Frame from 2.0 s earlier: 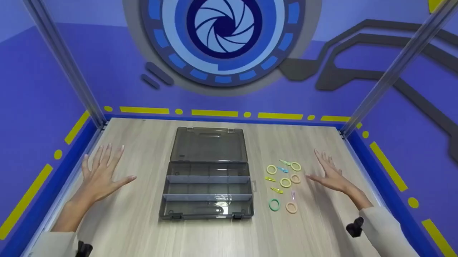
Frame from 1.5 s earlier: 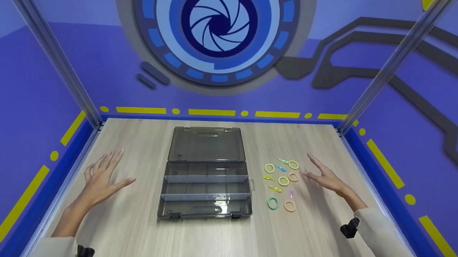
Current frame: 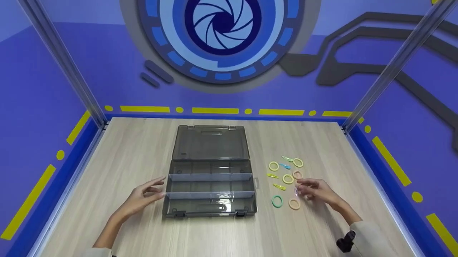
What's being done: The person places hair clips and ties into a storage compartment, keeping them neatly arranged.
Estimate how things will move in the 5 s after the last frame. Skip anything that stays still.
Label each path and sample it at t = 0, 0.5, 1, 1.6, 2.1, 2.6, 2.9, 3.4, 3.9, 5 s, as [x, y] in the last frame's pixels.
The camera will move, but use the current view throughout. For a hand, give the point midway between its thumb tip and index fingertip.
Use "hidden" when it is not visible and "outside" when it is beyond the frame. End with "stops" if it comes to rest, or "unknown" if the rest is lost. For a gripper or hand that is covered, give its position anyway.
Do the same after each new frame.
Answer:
peach hair tie: [294, 204] [294, 204] [294, 204] [295, 198] [294, 194] [289, 188] [283, 186] [272, 184] [263, 180] [229, 174]
left hand: [168, 187] [172, 193] stops
right hand: [302, 187] [300, 201] [297, 202] [297, 195] [297, 194] [294, 187] [288, 185] [278, 184] [269, 180] [235, 174]

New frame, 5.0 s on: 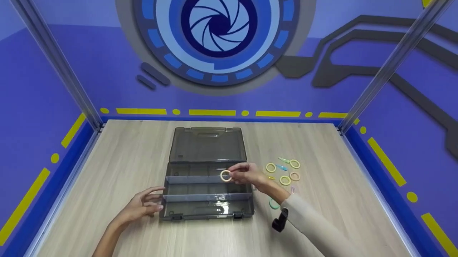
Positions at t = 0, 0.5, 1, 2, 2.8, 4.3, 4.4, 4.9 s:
peach hair tie: [226, 176] [207, 177] [193, 183] [179, 188] [174, 190] stops
right hand: [232, 176] [214, 178] [200, 184] [186, 188] [183, 191] [212, 178] [217, 176] [253, 168]

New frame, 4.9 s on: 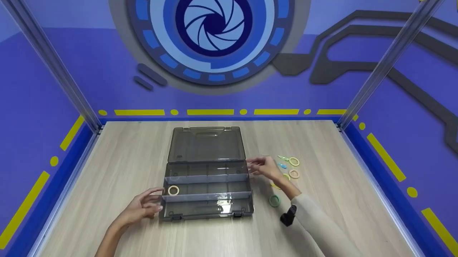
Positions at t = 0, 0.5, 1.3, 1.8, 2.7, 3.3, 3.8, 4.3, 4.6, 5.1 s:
pale yellow-green hair tie: [294, 161] [294, 161] [294, 161] [294, 161] [296, 165] [296, 163] [288, 163] [275, 165] [265, 168] [248, 174]
right hand: [252, 166] [275, 163] [299, 166] [301, 164] [302, 167] [303, 165] [295, 164] [282, 166] [273, 168] [256, 174]

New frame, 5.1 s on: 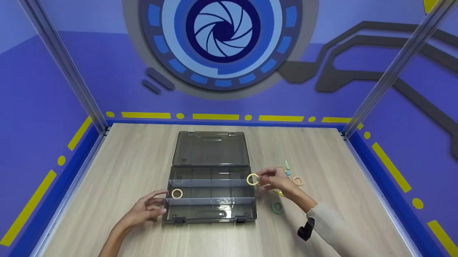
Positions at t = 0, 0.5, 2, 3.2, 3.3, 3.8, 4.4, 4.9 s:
pale yellow-green hair tie: [253, 179] [235, 182] [196, 192] [189, 193] stops
right hand: [260, 180] [242, 183] [204, 192] [198, 191] [198, 191] [214, 179] [247, 167] [280, 169]

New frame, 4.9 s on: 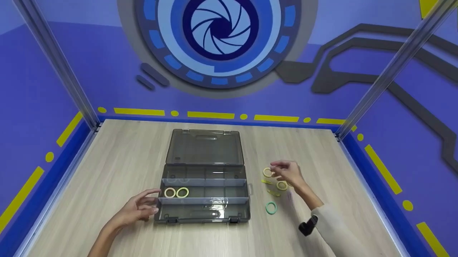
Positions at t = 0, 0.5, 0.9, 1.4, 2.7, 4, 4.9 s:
peach hair tie: [292, 181] [292, 181] [292, 181] [291, 183] [283, 181] [244, 180] [215, 184]
right hand: [274, 169] [294, 177] [299, 181] [295, 183] [289, 181] [249, 181] [222, 185]

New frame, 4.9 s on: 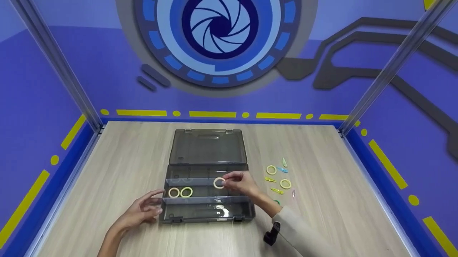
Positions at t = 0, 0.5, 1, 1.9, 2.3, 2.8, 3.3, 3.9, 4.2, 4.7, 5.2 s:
peach hair tie: [219, 183] [214, 187] [211, 188] [204, 191] [200, 191] stops
right hand: [226, 184] [221, 188] [217, 189] [210, 192] [206, 191] [210, 187] [241, 176] [284, 174] [293, 179] [293, 183] [291, 184]

